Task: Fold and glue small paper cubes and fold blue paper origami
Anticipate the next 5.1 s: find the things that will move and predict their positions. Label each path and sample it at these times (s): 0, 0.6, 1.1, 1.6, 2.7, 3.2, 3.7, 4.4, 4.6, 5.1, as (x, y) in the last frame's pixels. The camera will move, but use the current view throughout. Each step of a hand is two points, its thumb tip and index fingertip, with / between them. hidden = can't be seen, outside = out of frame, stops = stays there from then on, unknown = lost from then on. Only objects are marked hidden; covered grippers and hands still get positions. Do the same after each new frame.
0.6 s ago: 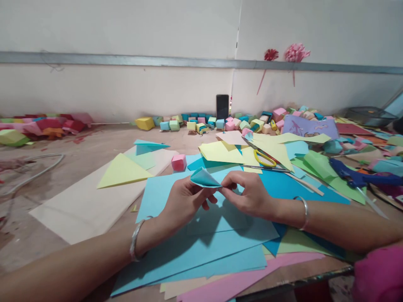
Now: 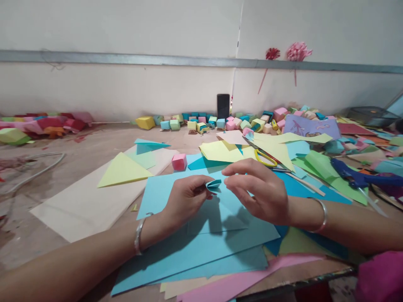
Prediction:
light blue origami paper: (213, 185) (216, 192) (218, 194) (218, 192) (220, 190) (212, 184) (217, 181) (217, 193) (215, 199) (218, 200)
left hand: (211, 189)/(219, 189) (212, 194)/(222, 191) (215, 198)/(224, 195) (221, 201)/(221, 202) (225, 194)/(222, 185) (217, 178)/(212, 186) (211, 181)/(209, 189) (204, 200)/(207, 206) (204, 203)/(206, 208) (202, 203)/(203, 208)
right hand: (233, 187)/(225, 189) (227, 192)/(222, 192) (228, 190)/(227, 194) (226, 188)/(227, 191) (231, 175)/(233, 175) (232, 170)/(228, 176) (228, 179)/(230, 185) (228, 193)/(227, 194) (222, 191)/(224, 196) (235, 202)/(239, 209)

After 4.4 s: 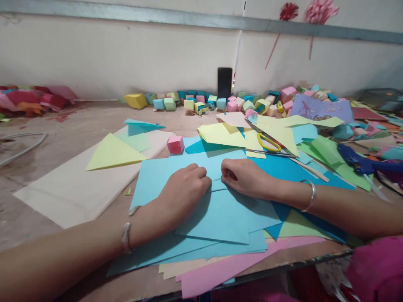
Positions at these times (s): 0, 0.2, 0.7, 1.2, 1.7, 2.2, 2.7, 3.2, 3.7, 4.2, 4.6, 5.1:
light blue origami paper: (216, 178) (213, 184) (216, 185) (213, 185) (220, 184) (218, 185) (213, 186) (210, 187) (220, 183) (214, 183) (217, 172) (207, 171)
left hand: (202, 185)/(205, 190) (202, 188)/(204, 192) (200, 188)/(201, 193) (205, 186)/(199, 195) (204, 186)/(200, 194) (210, 191)/(204, 193) (209, 193)/(207, 185) (208, 189)/(205, 187) (202, 195)/(204, 188) (212, 167)/(213, 167) (217, 179)/(222, 153) (210, 165)/(212, 148)
right hand: (227, 178)/(226, 179) (221, 177)/(223, 181) (234, 187)/(238, 194) (224, 189)/(225, 190) (245, 200)/(251, 208) (241, 201)/(242, 208) (226, 190)/(226, 192) (223, 199)/(221, 200) (246, 197)/(250, 206) (229, 184)/(231, 183) (230, 168)/(232, 179) (227, 170)/(216, 168)

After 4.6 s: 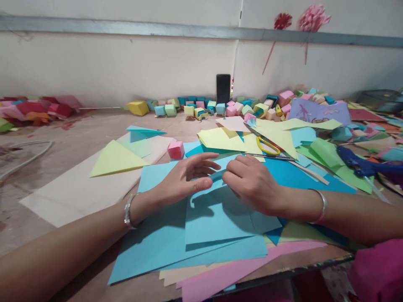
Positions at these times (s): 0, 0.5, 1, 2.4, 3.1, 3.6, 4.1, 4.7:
light blue origami paper: (216, 177) (207, 176) (208, 176) (221, 183) (223, 180) (221, 179) (219, 172) (216, 171)
light blue square paper sheet: (219, 210) (219, 210) (219, 210) (219, 210) (219, 210) (223, 198) (223, 193) (221, 193)
left hand: (216, 184)/(220, 158) (209, 170)/(212, 153) (202, 170)/(207, 155) (194, 183)/(217, 179) (206, 182)/(220, 182) (205, 185)/(203, 194) (211, 191)/(204, 193) (210, 180)/(197, 190)
right hand: (228, 173)/(231, 184) (226, 174)/(216, 172) (228, 179)/(229, 186) (239, 164)/(236, 167) (239, 163)/(237, 166) (242, 160)/(240, 163) (235, 169)/(230, 175) (227, 176)/(232, 177)

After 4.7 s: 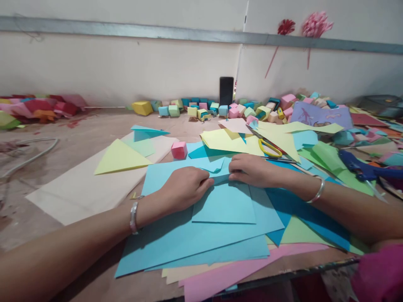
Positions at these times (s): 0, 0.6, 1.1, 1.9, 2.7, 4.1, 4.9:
light blue origami paper: (219, 171) (218, 172) (220, 171) (218, 173) (222, 164) (214, 173) (219, 171)
light blue square paper sheet: (224, 194) (225, 193) (225, 193) (225, 193) (225, 193) (225, 193) (219, 187)
left hand: (212, 180)/(200, 190) (213, 182)/(195, 189) (212, 182)/(219, 181) (190, 184)/(189, 193) (198, 163)/(202, 163) (207, 175)/(215, 159) (208, 179)/(209, 185)
right hand: (229, 177)/(234, 178) (226, 175)/(237, 173) (229, 176)/(235, 171) (239, 172)/(237, 171) (240, 148)/(237, 146) (226, 173)/(224, 174) (230, 172)/(230, 175)

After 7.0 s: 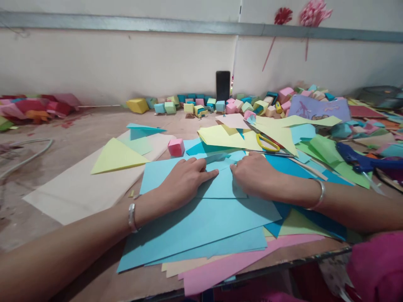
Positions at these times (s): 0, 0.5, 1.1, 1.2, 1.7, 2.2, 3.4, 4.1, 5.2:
light blue origami paper: (222, 164) (221, 164) (217, 164) (218, 163) (213, 165) (216, 165) (214, 173) (213, 185) (223, 180)
left hand: (210, 175)/(218, 175) (208, 177)/(212, 177) (186, 178)/(188, 187) (198, 167)/(196, 163) (204, 163)/(201, 169) (201, 163)/(206, 164) (219, 174)/(220, 178) (214, 170)/(214, 173) (215, 175)/(216, 170)
right hand: (244, 173)/(242, 176) (237, 172)/(237, 175) (237, 172)/(238, 175) (238, 172)/(237, 174) (222, 169)/(217, 155) (228, 166)/(224, 168) (223, 167)/(226, 148) (221, 175)/(219, 178) (226, 166)/(226, 165)

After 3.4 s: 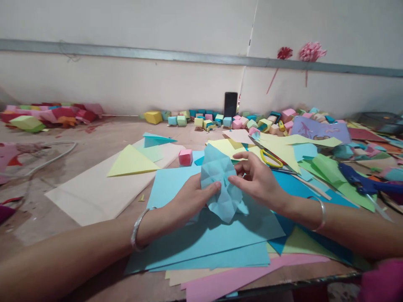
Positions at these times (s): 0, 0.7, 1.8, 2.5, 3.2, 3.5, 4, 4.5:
light blue origami paper: (221, 183) (220, 195) (229, 191) (224, 201) (233, 215) (235, 218) (234, 220) (240, 217)
left hand: (227, 184)/(227, 189) (222, 180)/(221, 183) (223, 186)/(223, 180) (225, 179)/(219, 180) (230, 186)/(234, 195) (230, 185)/(235, 196) (230, 184)/(231, 204) (230, 188)/(231, 204)
right hand: (230, 178)/(233, 161) (228, 186)/(225, 188) (232, 177)/(233, 177) (226, 188)/(225, 187) (232, 187)/(228, 189) (228, 188)/(228, 191) (233, 186)/(237, 184) (233, 185)/(233, 186)

